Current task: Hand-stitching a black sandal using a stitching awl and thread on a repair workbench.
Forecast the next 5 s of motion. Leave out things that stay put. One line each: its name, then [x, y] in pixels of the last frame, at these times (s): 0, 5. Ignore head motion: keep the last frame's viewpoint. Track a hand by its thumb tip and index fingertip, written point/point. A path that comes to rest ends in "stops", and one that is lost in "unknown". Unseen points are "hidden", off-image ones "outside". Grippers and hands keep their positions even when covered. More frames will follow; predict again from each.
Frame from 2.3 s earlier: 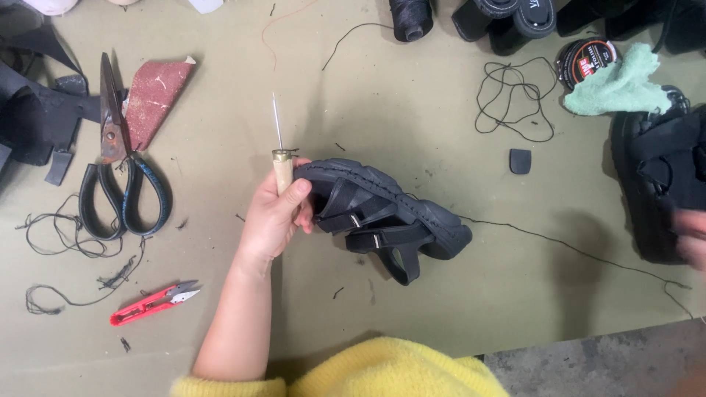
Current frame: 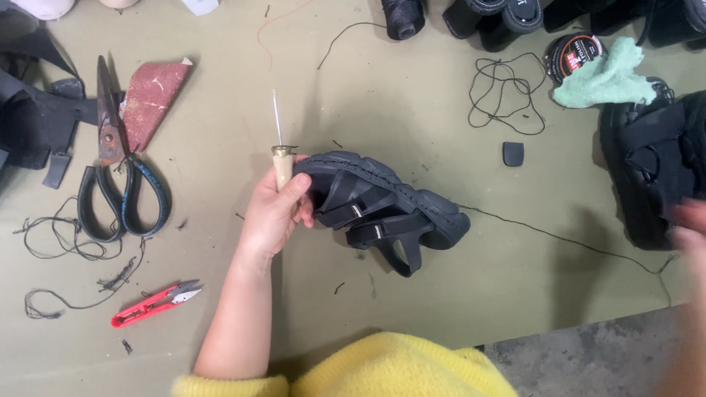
black strappy sandal: [381, 210] [398, 178]
right hand: [686, 220]/[679, 207] [402, 237]/[413, 185]

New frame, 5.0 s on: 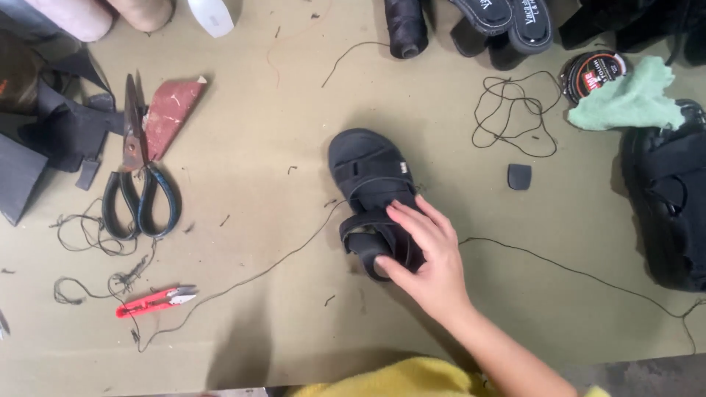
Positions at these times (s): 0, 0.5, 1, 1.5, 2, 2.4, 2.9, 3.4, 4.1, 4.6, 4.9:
black strappy sandal: [377, 202] [386, 200] [384, 195] [384, 193] [382, 193] [381, 189] [380, 189] [383, 187] [385, 190] [382, 191] [361, 214]
wooden-handled stitching awl: hidden [311, 271] [372, 211] [368, 215] [367, 214] [373, 215] [376, 217] [375, 217] [385, 213] [383, 210] [352, 226]
right hand: [379, 260]/[390, 210] [393, 252]/[396, 219] [393, 248]/[398, 219] [395, 242]/[399, 216] [396, 241]/[397, 214] [398, 237]/[398, 213] [399, 234]/[397, 214] [401, 230]/[401, 213] [404, 233]/[400, 215] [395, 244]/[395, 218] [417, 234]/[413, 216]

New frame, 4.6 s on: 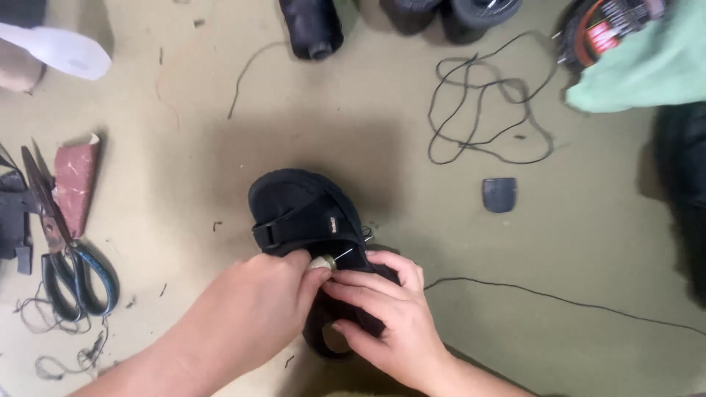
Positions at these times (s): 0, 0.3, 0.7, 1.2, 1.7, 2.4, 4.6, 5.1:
black strappy sandal: [313, 248] [281, 294] [278, 292] [291, 319] [285, 306] [272, 287] [292, 276] [289, 276]
wooden-handled stitching awl: [324, 264] [281, 298] [275, 301] [278, 324] [268, 320] [253, 303] [274, 291] [272, 289]
long black stitching thread: [537, 292] [537, 292] [537, 292] [537, 292] [537, 292] [440, 192] hidden hidden
left hand: [321, 272]/[295, 292] [277, 310]/[261, 333] [273, 318]/[281, 308] [277, 343]/[285, 320] [265, 339]/[278, 325] [247, 321]/[254, 320] [272, 309]/[275, 293] [271, 308]/[274, 293]
right hand: [335, 317]/[328, 288] [344, 328]/[342, 299] [256, 368]/[299, 255] [235, 386]/[278, 265] [256, 346]/[277, 245] [455, 236]/[463, 239] unknown

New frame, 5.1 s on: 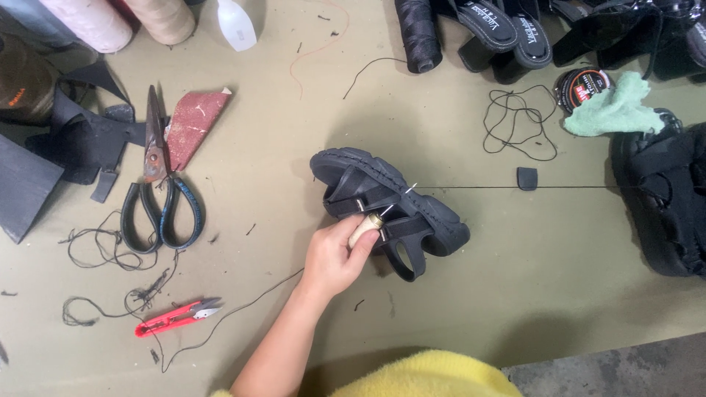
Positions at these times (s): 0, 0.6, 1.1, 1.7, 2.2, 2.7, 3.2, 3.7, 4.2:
long black stitching thread: hidden [478, 195] [450, 189] [462, 121] [448, 151] [422, 177] [435, 183] stops
left hand: [372, 234]/[368, 229] [370, 231]/[358, 244] [372, 231]/[361, 243] [372, 232]/[362, 243] [373, 235]/[369, 230] stops

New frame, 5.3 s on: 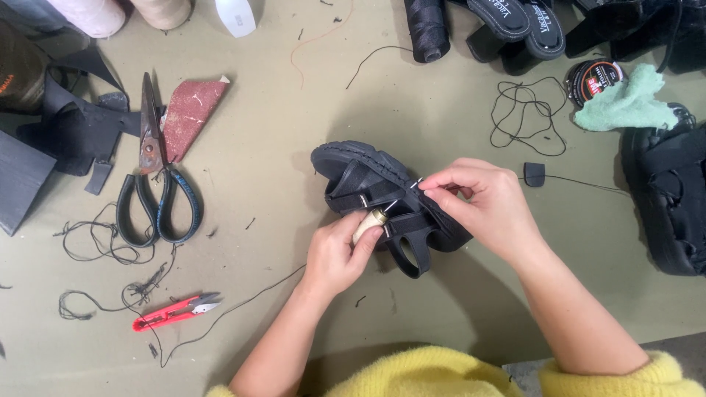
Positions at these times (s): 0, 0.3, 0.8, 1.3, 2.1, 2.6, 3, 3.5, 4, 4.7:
black strappy sandal: [389, 203] [387, 203] [377, 177] [374, 172] [375, 163] [375, 169] [374, 169] [374, 170] [380, 171] [381, 175]
wooden-handled stitching awl: [375, 217] [376, 216] [381, 195] [379, 191] [380, 185] [376, 194] [374, 196] [371, 200] [378, 204] [375, 212]
long black stitching thread: [436, 185] [444, 183] [508, 173] [511, 171] [514, 164] [514, 164] [515, 164] [513, 166] [516, 166] [518, 169]
left hand: [377, 230]/[372, 224] [379, 229]/[373, 221] [386, 209]/[374, 201] [377, 203]/[375, 210] [386, 204]/[367, 201] [370, 201]/[377, 215] [378, 208]/[374, 213] [379, 218]/[361, 212] [365, 203]/[363, 244] [363, 217]/[380, 233]
right hand: [431, 192]/[425, 189] [429, 189]/[429, 183] [409, 181]/[428, 162] [409, 167]/[426, 158] [412, 157]/[422, 151] [413, 159]/[423, 152] [414, 159]/[421, 153] stops

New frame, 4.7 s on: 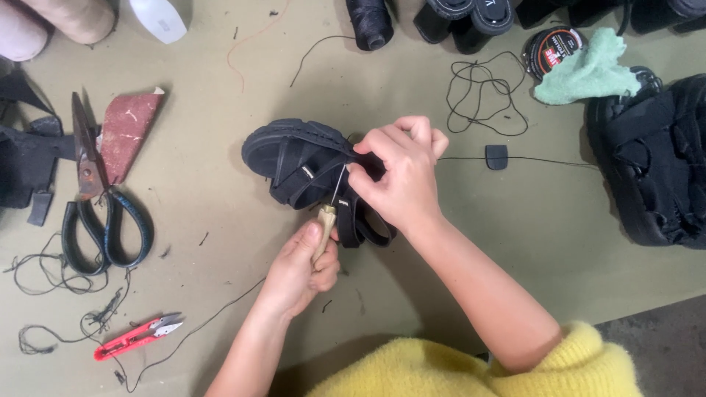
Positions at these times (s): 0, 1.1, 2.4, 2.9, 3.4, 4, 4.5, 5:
wooden-handled stitching awl: [328, 215] [308, 231] [318, 229] [315, 225] [315, 227] [316, 230] hidden hidden
long black stitching thread: [466, 158] [463, 157] [458, 160] [460, 162] [463, 163] [463, 162] [204, 263] [234, 311]
left hand: [314, 222]/[336, 237] [309, 243]/[305, 264] [320, 241]/[312, 259] [317, 239]/[315, 253] [316, 238]/[320, 246] [313, 238]/[324, 239] [74, 369]/[28, 394] outside

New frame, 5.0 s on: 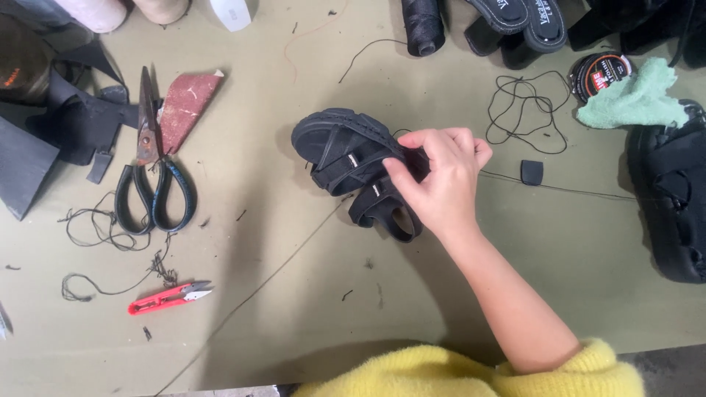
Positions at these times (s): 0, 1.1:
long black stitching thread: [265, 282] [408, 158]
left hand: [41, 287]/[15, 255] [315, 163]/[303, 135]
right hand: [390, 159]/[400, 148] [404, 143]/[402, 161]

